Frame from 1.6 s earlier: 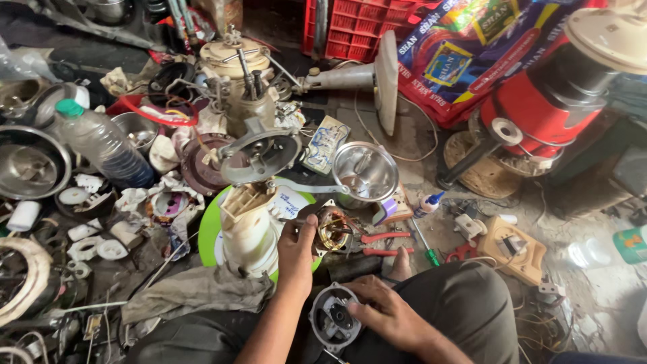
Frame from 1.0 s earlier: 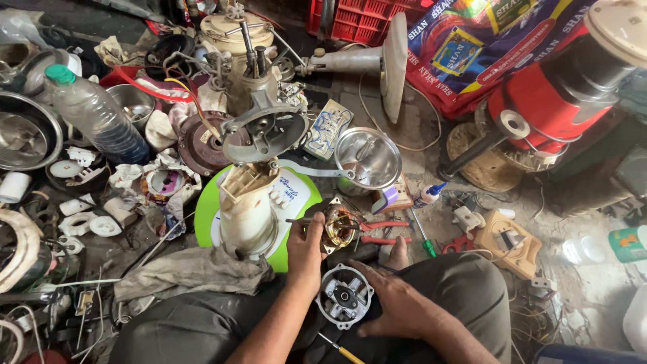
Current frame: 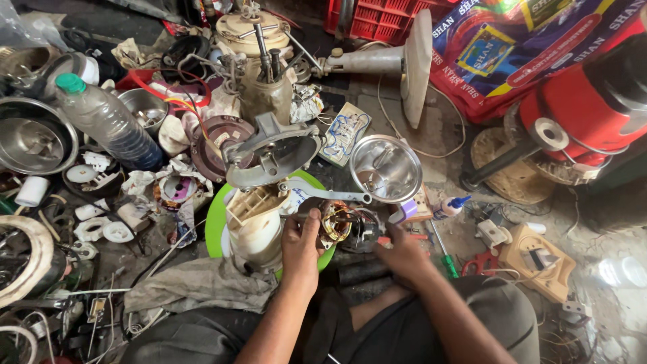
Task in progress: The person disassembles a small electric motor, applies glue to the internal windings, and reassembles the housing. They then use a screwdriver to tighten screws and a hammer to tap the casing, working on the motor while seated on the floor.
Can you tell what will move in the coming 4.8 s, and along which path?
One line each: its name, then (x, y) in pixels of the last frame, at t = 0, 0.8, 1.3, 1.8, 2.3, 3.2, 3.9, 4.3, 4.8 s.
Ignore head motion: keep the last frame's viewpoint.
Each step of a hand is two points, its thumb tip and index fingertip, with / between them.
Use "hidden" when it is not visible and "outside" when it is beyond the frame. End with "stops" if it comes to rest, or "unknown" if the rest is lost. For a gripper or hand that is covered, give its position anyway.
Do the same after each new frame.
motor stator with copper windings and shaft: (333, 221) (367, 245) (338, 235) (337, 238) (349, 231) (348, 228) (347, 228) stops
small glue bottle with blue nozzle: (449, 207) (449, 207) (449, 207) (458, 195) (423, 211) (390, 212) (389, 208) (380, 205) (391, 206)
left hand: (313, 214)/(311, 207) (357, 219)/(353, 216) (321, 220)/(320, 218) (320, 222)/(322, 227) (345, 220)/(337, 207) (348, 218)/(336, 208) (345, 216)/(335, 209) (344, 216)/(333, 211) (339, 214)/(331, 206)

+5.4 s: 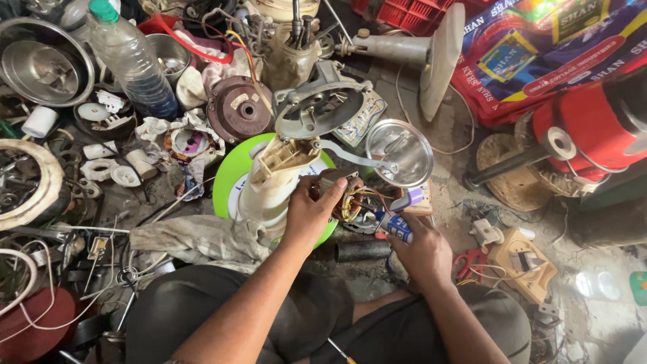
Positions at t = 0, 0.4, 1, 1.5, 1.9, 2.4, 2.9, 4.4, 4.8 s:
motor stator with copper windings and shaft: (344, 197) (343, 196) (343, 196) (339, 201) (339, 202) (339, 203) (339, 209) (351, 214) (361, 225)
grey motor end cover with white gearbox: (368, 214) (368, 214) (368, 214) (368, 214) (368, 214) (364, 211) (381, 234) (421, 241) (443, 248)
small glue bottle with blue nozzle: (396, 225) (396, 224) (414, 223) (484, 200) (476, 209) stops
left hand: (341, 182)/(334, 177) (340, 183)/(333, 183) (338, 185)/(331, 182) (331, 191)/(326, 181) (329, 191)/(324, 178) (321, 187)/(326, 182) (316, 187)/(334, 189) (327, 194)/(350, 198) (345, 202)/(351, 211)
right hand: (391, 236)/(404, 213) (387, 235)/(400, 212) (407, 233)/(421, 215) (468, 202)/(482, 201) (464, 210)/(485, 218) (369, 215)/(380, 204) (398, 233)/(395, 226) (407, 259)/(428, 225) (419, 267)/(461, 223)

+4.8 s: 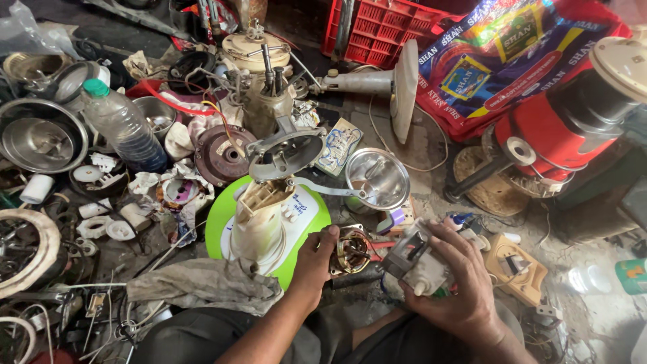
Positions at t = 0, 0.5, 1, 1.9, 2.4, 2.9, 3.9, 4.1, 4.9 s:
motor stator with copper windings and shaft: (350, 250) (351, 253) (348, 251) (359, 279) (360, 271) (351, 251) (351, 247) stops
grey motor end cover with white gearbox: (417, 261) (402, 245) (388, 248) (383, 251) (396, 262) (386, 272) (377, 274) (379, 266) (370, 261)
left hand: (331, 229)/(340, 237) (337, 230)/(339, 243) (339, 230)/(338, 244) (356, 244)/(361, 257) (361, 243)/(360, 252) (353, 239)/(346, 233) (348, 238)/(345, 230) (351, 240)/(345, 230) (339, 237)/(343, 230)
right hand: (404, 283)/(432, 236) (399, 272)/(420, 222) (390, 283)/(397, 229) (405, 287)/(395, 224) (401, 275)/(420, 233) (394, 295)/(413, 256) (374, 301)/(403, 250) (374, 291)/(395, 250) (361, 285)/(387, 239)

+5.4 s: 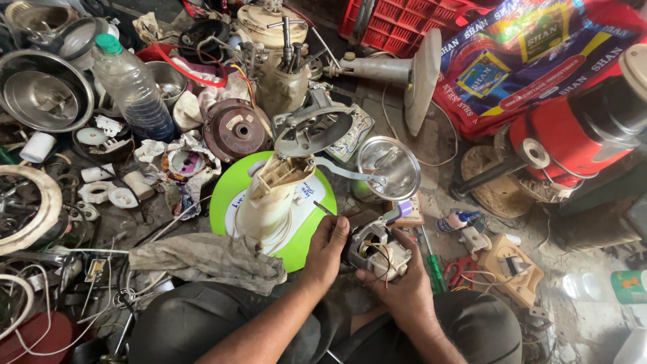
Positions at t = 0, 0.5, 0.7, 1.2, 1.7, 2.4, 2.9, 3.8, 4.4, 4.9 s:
motor stator with copper windings and shaft: (358, 233) (359, 233) (362, 234) (365, 236) (417, 263) (482, 292) (520, 340) (550, 344) (508, 336) (520, 346)
grey motor end cover with white gearbox: (378, 252) (376, 250) (380, 250) (396, 254) (413, 290) (479, 325) outside outside (492, 360) outside
left hand: (342, 221)/(349, 227) (344, 221)/(351, 224) (349, 223)/(352, 222) (397, 260)/(362, 218) (466, 321)/(431, 253) (491, 337)/(471, 256) outside/(519, 302) outside/(555, 315) outside/(500, 297) outside/(521, 310)
right hand: (359, 275)/(393, 234) (359, 268)/(385, 235) (362, 268)/(388, 234) (379, 274)/(386, 230) (452, 249)/(410, 238) (588, 292)/(610, 270) (552, 314)/(541, 300) (609, 347)/(592, 331) (560, 326)/(554, 311) (578, 358)/(575, 341)

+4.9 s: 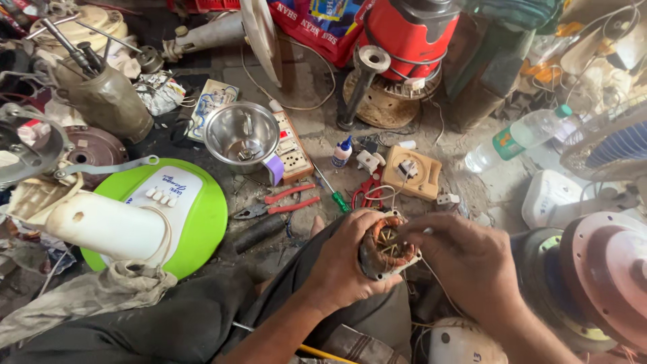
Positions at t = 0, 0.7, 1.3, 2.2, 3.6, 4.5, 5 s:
motor stator with copper windings and shaft: (388, 244) (385, 243) (382, 244) (387, 253) (381, 244) (283, 203) (249, 225)
grey motor end cover with white gearbox: (382, 272) (379, 271) (371, 271) (368, 280) (365, 273) (315, 230) (289, 240)
left hand: (398, 283)/(379, 213) (397, 282)/(376, 209) (394, 284)/(370, 210) (395, 294)/(372, 221) (391, 285)/(368, 213) (299, 236)/(272, 176) (270, 253)/(231, 202)
right hand: (421, 234)/(418, 221) (400, 235)/(410, 213) (408, 232)/(401, 211) (459, 238)/(444, 227) (421, 244)/(426, 228) (328, 253)/(309, 214) (268, 249)/(255, 220)

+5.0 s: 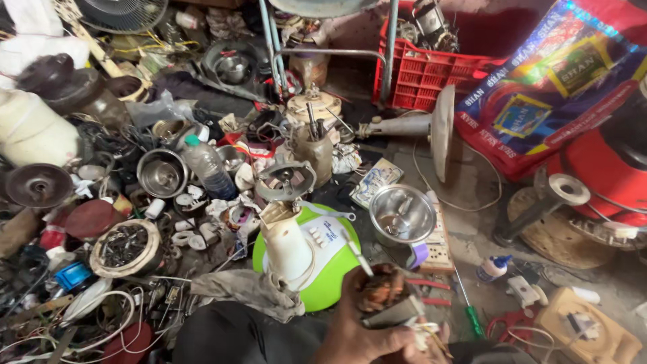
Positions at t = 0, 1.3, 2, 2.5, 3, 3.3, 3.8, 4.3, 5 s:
motor stator with copper windings and shaft: (384, 296) (343, 300) (354, 306) (357, 303) (358, 304) (357, 302) (358, 302) (363, 291) (362, 290)
grey motor end cover with white gearbox: (417, 332) (353, 336) (358, 345) (359, 345) (360, 347) (360, 345) (362, 342) hidden hidden
small glue bottle with blue nozzle: (491, 269) (499, 267) (374, 248) (375, 242) (375, 241) (374, 252) (372, 270) (327, 210) (359, 214)
left hand: (405, 335)/(381, 269) (357, 323)/(340, 284) (367, 332)/(348, 285) (370, 333)/(352, 285) (371, 335)/(352, 284) (371, 333)/(352, 283) (370, 330)/(352, 283) (368, 288)/(356, 263) (370, 288)/(357, 261)
right hand: (390, 328)/(383, 293) (492, 278)/(513, 279) (415, 266)/(397, 241) (418, 256)/(404, 230) (421, 256)/(405, 230) (417, 268)/(398, 243) (420, 287)/(401, 259) (358, 230)/(377, 196) (384, 233)/(403, 204)

